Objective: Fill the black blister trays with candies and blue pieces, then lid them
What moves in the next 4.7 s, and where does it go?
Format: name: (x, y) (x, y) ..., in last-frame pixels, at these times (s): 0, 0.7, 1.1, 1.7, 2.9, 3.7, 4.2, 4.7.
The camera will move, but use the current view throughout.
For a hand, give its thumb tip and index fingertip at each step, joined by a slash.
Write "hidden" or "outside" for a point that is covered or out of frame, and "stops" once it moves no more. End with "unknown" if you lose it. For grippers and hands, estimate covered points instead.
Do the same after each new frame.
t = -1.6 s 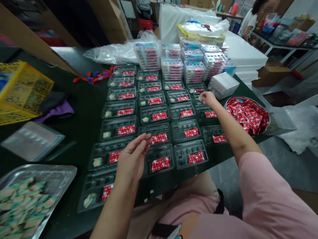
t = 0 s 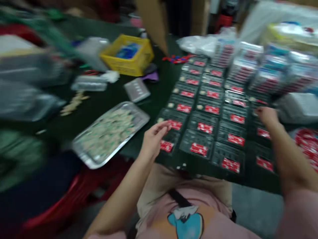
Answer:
small stack of beige-green candies: hidden hidden hidden (99, 147) (86, 155) (94, 146) (106, 139) (173, 123)
left hand: (166, 129)/(164, 124) (90, 158)/(93, 153) (105, 149)/(104, 148) (93, 152)/(93, 150) (84, 153)/(82, 150) (91, 148)/(88, 147) (104, 139)/(100, 140) (173, 129)/(170, 122)

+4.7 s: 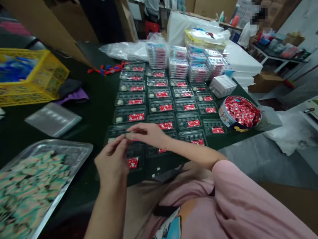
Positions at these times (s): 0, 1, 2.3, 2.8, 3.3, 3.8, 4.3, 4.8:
small stack of beige-green candies: (126, 135) (203, 110) hidden hidden hidden hidden hidden hidden
small stack of beige-green candies: hidden hidden hidden hidden hidden (15, 208) outside outside
left hand: (128, 141)/(121, 137) (147, 139)/(142, 135) outside (25, 238)/(27, 228) outside/(3, 235) (16, 214)/(16, 209) outside outside
right hand: (129, 136)/(126, 134) (204, 110)/(203, 110) (189, 112)/(186, 111) (72, 181)/(66, 183) (56, 181)/(51, 184) (15, 200)/(21, 191) outside/(12, 207) outside/(8, 210)

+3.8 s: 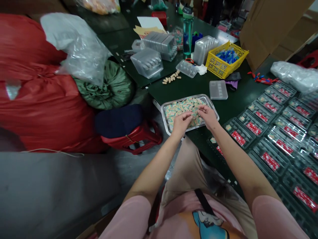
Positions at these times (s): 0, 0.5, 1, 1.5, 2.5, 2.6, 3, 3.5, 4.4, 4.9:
small stack of beige-green candies: (193, 114) (189, 114) (187, 115) (184, 116) (199, 122) (209, 125) (257, 166) outside (315, 222) (315, 221)
left hand: (193, 117)/(193, 114) (191, 117)/(187, 112) (187, 117)/(183, 114) (187, 118)/(184, 112) (202, 125)/(200, 120) (209, 129)/(207, 123) (257, 168)/(250, 158) (276, 198)/(272, 191) (272, 190)/(266, 181) (269, 186)/(265, 180)
right hand: (196, 111)/(197, 108) (192, 114)/(193, 112) (191, 114)/(192, 112) (197, 114)/(195, 113) (201, 125)/(199, 120) (210, 128)/(208, 123) (262, 170)/(259, 164) outside outside outside/(315, 220)

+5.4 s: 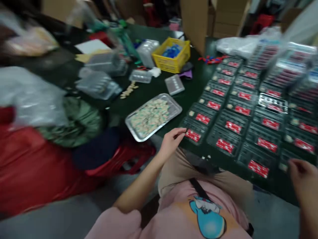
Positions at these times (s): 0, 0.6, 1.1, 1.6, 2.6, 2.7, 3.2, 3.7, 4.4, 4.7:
small stack of beige-green candies: hidden hidden hidden (151, 118) (147, 115) (148, 115) (149, 116) (148, 119) (140, 123) (143, 124)
left hand: (183, 135)/(186, 131) (153, 126)/(155, 122) (154, 128)/(155, 123) (153, 120)/(152, 115) (148, 116)/(147, 115) (148, 116)/(147, 115) (149, 118)/(147, 118) (146, 119)/(144, 119) (143, 124)/(139, 120) (144, 124)/(141, 120)
right hand: (287, 160)/(285, 161) (176, 120)/(174, 120) (163, 114)/(165, 113) (156, 111)/(160, 109) (146, 114)/(153, 111) (146, 114)/(153, 111) (147, 114)/(154, 113) (149, 115)/(152, 115) (163, 115)/(162, 116) (162, 117)/(162, 118)

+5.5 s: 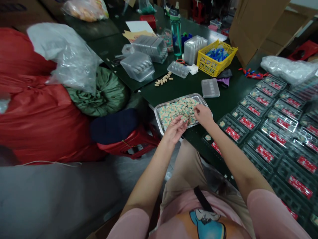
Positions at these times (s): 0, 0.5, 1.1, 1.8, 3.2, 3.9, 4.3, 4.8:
small stack of beige-green candies: (184, 118) (190, 117) (239, 127) (296, 146) (291, 147) (292, 148) hidden hidden
left hand: (184, 120)/(181, 117) (189, 119)/(186, 116) (240, 133)/(234, 125) (241, 139)/(237, 133) (237, 137)/(233, 130) (228, 137)/(224, 130) (196, 132)/(193, 127) (176, 127)/(175, 123)
right hand: (196, 111)/(193, 110) (192, 117)/(188, 117) (238, 132)/(236, 129) (294, 148)/(294, 147) (294, 148)/(290, 145) (295, 150)/(291, 147) (268, 135)/(266, 133) (190, 116)/(188, 113)

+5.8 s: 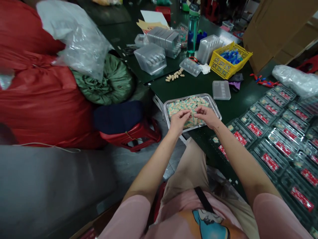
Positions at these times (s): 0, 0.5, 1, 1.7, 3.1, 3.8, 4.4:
small stack of beige-green candies: (192, 114) (193, 114) (189, 117) (182, 120) (246, 172) (277, 197) (273, 196)
left hand: (191, 113)/(191, 111) (192, 115)/(192, 112) (190, 116)/(187, 114) (182, 121)/(181, 118) (243, 173)/(241, 166) (271, 203)/(276, 203) (271, 197)/(269, 195)
right hand: (193, 116)/(196, 112) (194, 114)/(195, 112) (198, 117)/(196, 115) (197, 121)/(195, 121) (249, 178)/(248, 170) (279, 200)/(277, 196) (277, 199)/(272, 196)

